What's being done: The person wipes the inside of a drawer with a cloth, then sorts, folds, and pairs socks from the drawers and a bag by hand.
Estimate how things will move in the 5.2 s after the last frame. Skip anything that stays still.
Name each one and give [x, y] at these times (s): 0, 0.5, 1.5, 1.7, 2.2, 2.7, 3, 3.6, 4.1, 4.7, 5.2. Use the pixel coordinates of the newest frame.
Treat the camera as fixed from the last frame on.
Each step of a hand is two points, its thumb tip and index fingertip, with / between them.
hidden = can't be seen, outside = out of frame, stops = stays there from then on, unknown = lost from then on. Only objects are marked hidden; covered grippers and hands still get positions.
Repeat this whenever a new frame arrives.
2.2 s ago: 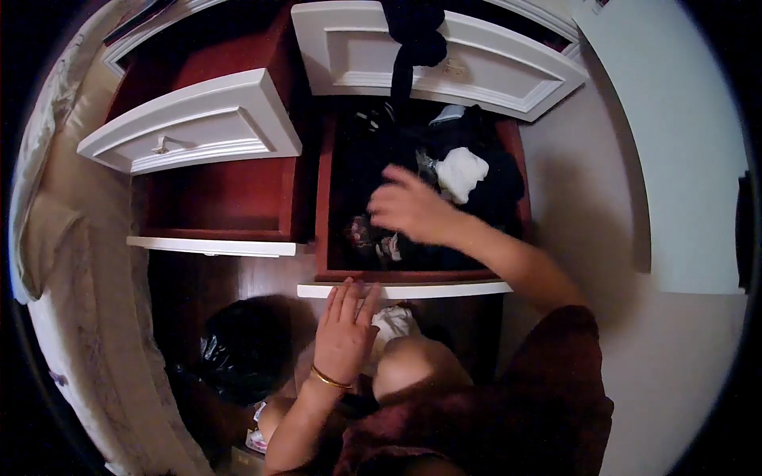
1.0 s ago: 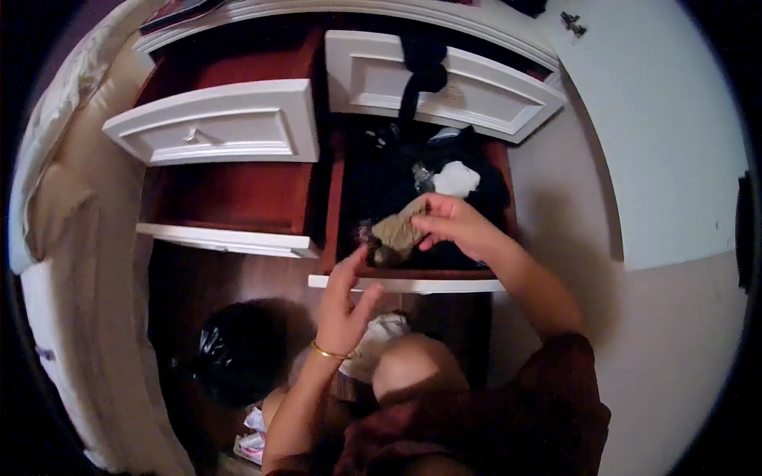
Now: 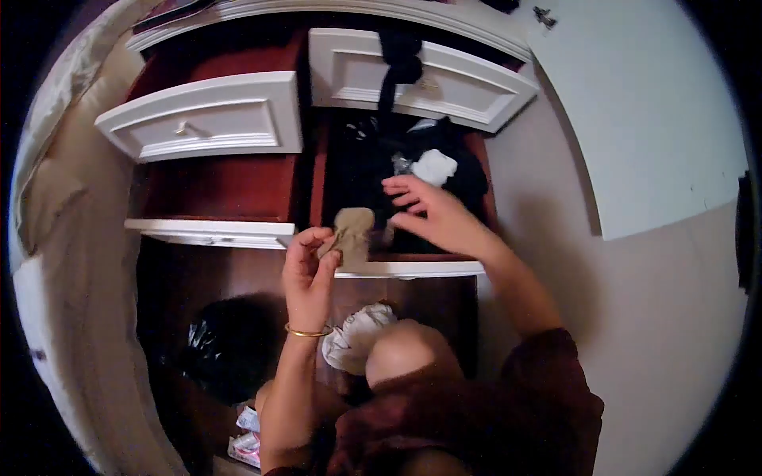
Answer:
tan nylon sock: [350, 234] [338, 217] [338, 217] [338, 217] [338, 217] hidden hidden hidden hidden hidden hidden
yellow and black socks: hidden hidden hidden hidden [411, 212] [401, 214] [411, 206] [385, 201] [415, 233] hidden hidden
white socks with orange trim: [433, 167] [433, 167] [433, 167] [433, 167] [433, 167] [433, 167] [433, 167] [433, 167] [418, 127] [390, 189] [395, 165]
clear plastic packet of dark socks: [401, 163] [401, 163] [401, 163] [401, 163] [401, 163] [401, 163] [401, 163] [401, 163] [366, 144] [379, 193] [378, 184]
black socks with green label: hidden hidden hidden [469, 204] [469, 204] [451, 225] [450, 230] [449, 218] [456, 223] hidden hidden
left hand: [336, 255]/[325, 231] [363, 286]/[361, 256] [434, 245]/[437, 245] [445, 240]/[449, 232] [414, 203]/[417, 188] [402, 204]/[419, 188] [413, 195]/[419, 192] [387, 202]/[392, 183] [389, 190]/[371, 158] [383, 240]/[391, 222] [379, 278]/[386, 232]
right hand: [396, 217]/[390, 188] [433, 246]/[401, 204] [414, 180]/[397, 162] [430, 191]/[420, 163] [461, 255]/[465, 255] [449, 253]/[448, 251] [441, 244]/[440, 244] [452, 244]/[451, 242] [429, 134]/[448, 106] [402, 201]/[405, 190] [371, 84]/[378, 81]

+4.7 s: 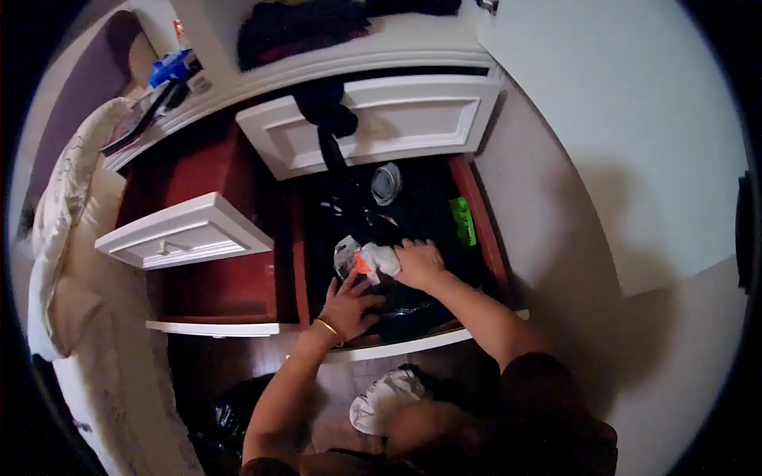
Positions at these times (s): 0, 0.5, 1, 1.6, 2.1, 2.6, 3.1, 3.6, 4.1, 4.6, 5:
white socks with orange trim: [379, 259] [370, 238] [370, 238] [370, 238] hidden hidden hidden hidden hidden hidden hidden
knotted black stockings: [327, 112] [327, 112] [370, 44] [379, 148] [394, 304] [62, 315] [202, 475] outside outside [200, 440] [190, 436]
white-fronted red wooden drawer: [369, 124] [369, 124] [369, 124] [374, 173] [397, 300] stops
black plastic trash bag: [236, 416] [236, 416] [236, 416] [236, 416] [236, 416] [236, 416] [236, 416] [237, 440] [235, 427] [222, 445] [198, 465]
left hand: [374, 321]/[381, 298] [347, 381]/[340, 341] [319, 392]/[320, 384] unknown
right hand: [393, 271]/[395, 256] [313, 162]/[327, 151] [355, 34]/[367, 29] [360, 175]/[370, 140] [368, 235]/[331, 236] unknown

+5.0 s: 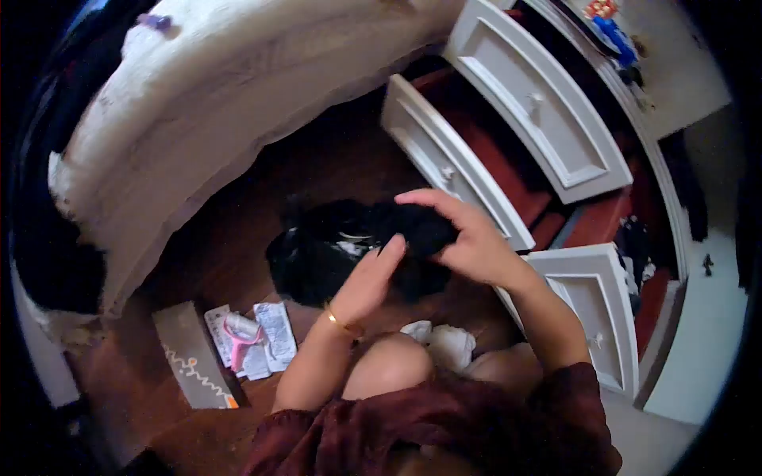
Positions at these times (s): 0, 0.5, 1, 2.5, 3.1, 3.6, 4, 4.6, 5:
knotted black stockings: [417, 234] [488, 201] [557, 194] [365, 223] [400, 218] [436, 214] [466, 266] [480, 218] [472, 213]
left hand: [400, 241]/[420, 243] [363, 224]/[408, 218] [477, 285]/[486, 280] [319, 284]/[326, 238] [238, 286]/[221, 250] [329, 273]/[317, 230] [396, 265]/[397, 223] [308, 261]/[338, 250] [363, 275]/[360, 233]
right hand: [414, 246]/[412, 193] [550, 193]/[532, 181] [602, 194]/[591, 171] [411, 176]/[376, 162] [513, 170]/[498, 147] [536, 179]/[484, 143] [544, 183]/[480, 229] [565, 132]/[554, 153] [553, 131]/[538, 142]

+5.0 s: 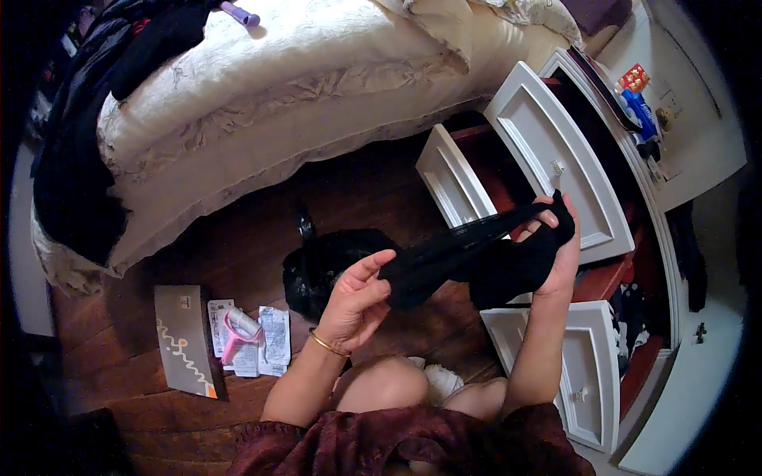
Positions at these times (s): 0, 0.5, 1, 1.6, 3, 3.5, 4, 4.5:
knotted black stockings: [488, 252] [508, 334] [575, 380] [589, 403] hidden hidden hidden hidden
white-fronted red wooden drawer: [583, 375] [583, 375] [583, 375] [583, 375] [583, 375] [571, 363] [515, 389] [515, 389]
sneaker-print sock: hidden hidden [627, 261] [627, 261] [627, 261] [627, 261] [600, 281] [629, 315]
left hand: [386, 287]/[390, 252] [486, 341]/[497, 285] [557, 364]/[570, 356] [534, 368]/[547, 359] [563, 372]/[570, 370] [619, 362]/[630, 342] [595, 400]/[614, 382] [602, 392]/[620, 379]
right hand: [565, 195]/[552, 202] [512, 366]/[532, 293] [568, 391]/[584, 373] [586, 395]/[603, 384] [599, 404]/[594, 404] [636, 368]/[625, 382] [635, 293]/[635, 280] [661, 309]/[656, 307]

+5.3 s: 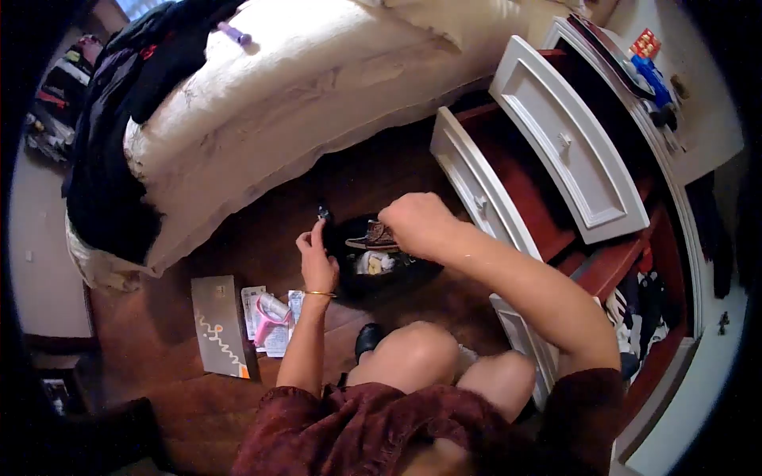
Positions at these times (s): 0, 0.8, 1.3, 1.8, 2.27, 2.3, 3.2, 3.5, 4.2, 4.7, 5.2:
black plastic trash bag: [379, 258] [489, 290] [368, 257] [387, 257] [411, 265] stops
sneaker-print sock: [376, 236] [360, 243] [353, 246] hidden hidden hidden hidden hidden hidden hidden hidden
red socks: [646, 258] [646, 258] [646, 258] [646, 258] [646, 258] [646, 258] [638, 284] [619, 297] stops
small paper card: hidden hidden hidden hidden hidden hidden hidden [643, 289] [640, 295] [675, 280] [405, 222]
left hand: [330, 259]/[322, 224] [514, 243]/[529, 222] [314, 259]/[317, 229] [355, 285]/[373, 264] [530, 293]/[545, 277] [577, 300]/[597, 281] [622, 360]/[624, 343] [622, 360]/[625, 342] [620, 360]/[623, 341] [658, 309]/[679, 259] [393, 214]/[390, 212]
right hand: [398, 229]/[398, 228] [606, 275]/[603, 260] [668, 287]/[667, 276] [658, 283]/[659, 277] [627, 300]/[622, 287] [634, 288]/[632, 276] [666, 275]/[647, 277] [636, 311]/[644, 296] [637, 301]/[644, 284] [678, 289]/[673, 281] [658, 274]/[659, 250]

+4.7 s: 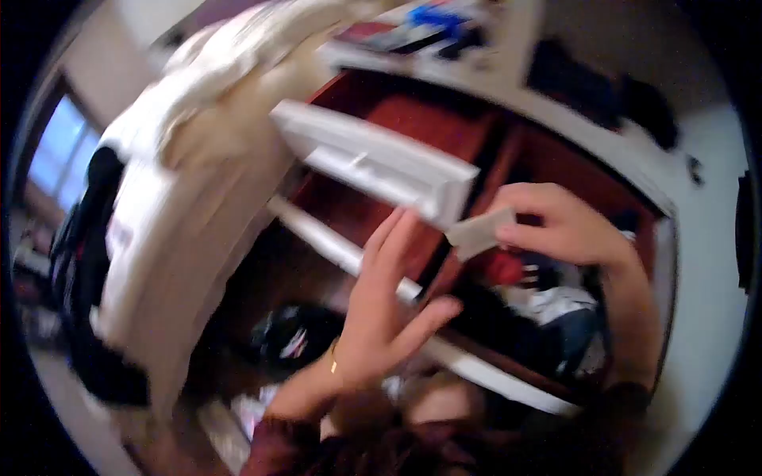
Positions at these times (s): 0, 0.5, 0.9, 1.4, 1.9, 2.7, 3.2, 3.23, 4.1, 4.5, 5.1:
red socks: [505, 267] [505, 267] [505, 267] [501, 262] [547, 177] [550, 171] [552, 167] [553, 167] [515, 173] [497, 203] [576, 192]
small paper card: [480, 233] [270, 313] hidden hidden hidden hidden hidden hidden hidden hidden hidden
cream socks with white label: [504, 285] [504, 285] [504, 285] [504, 281] [601, 203] [535, 184] [571, 157] [574, 157] [524, 207] [505, 239] [588, 235]
left hand: [450, 295]/[427, 219] [253, 314]/[252, 312] [266, 356]/[265, 350] [354, 303]/[357, 274] [494, 357]/[497, 337] stops
right hand: [501, 236]/[496, 228] [487, 229]/[469, 202] [545, 229]/[539, 208] [519, 285]/[515, 260] [608, 196]/[597, 187] [539, 185]/[556, 172] [574, 162]/[560, 166] [578, 162]/[563, 165] [534, 208]/[525, 186] [502, 241]/[507, 221] [582, 250]/[560, 223]

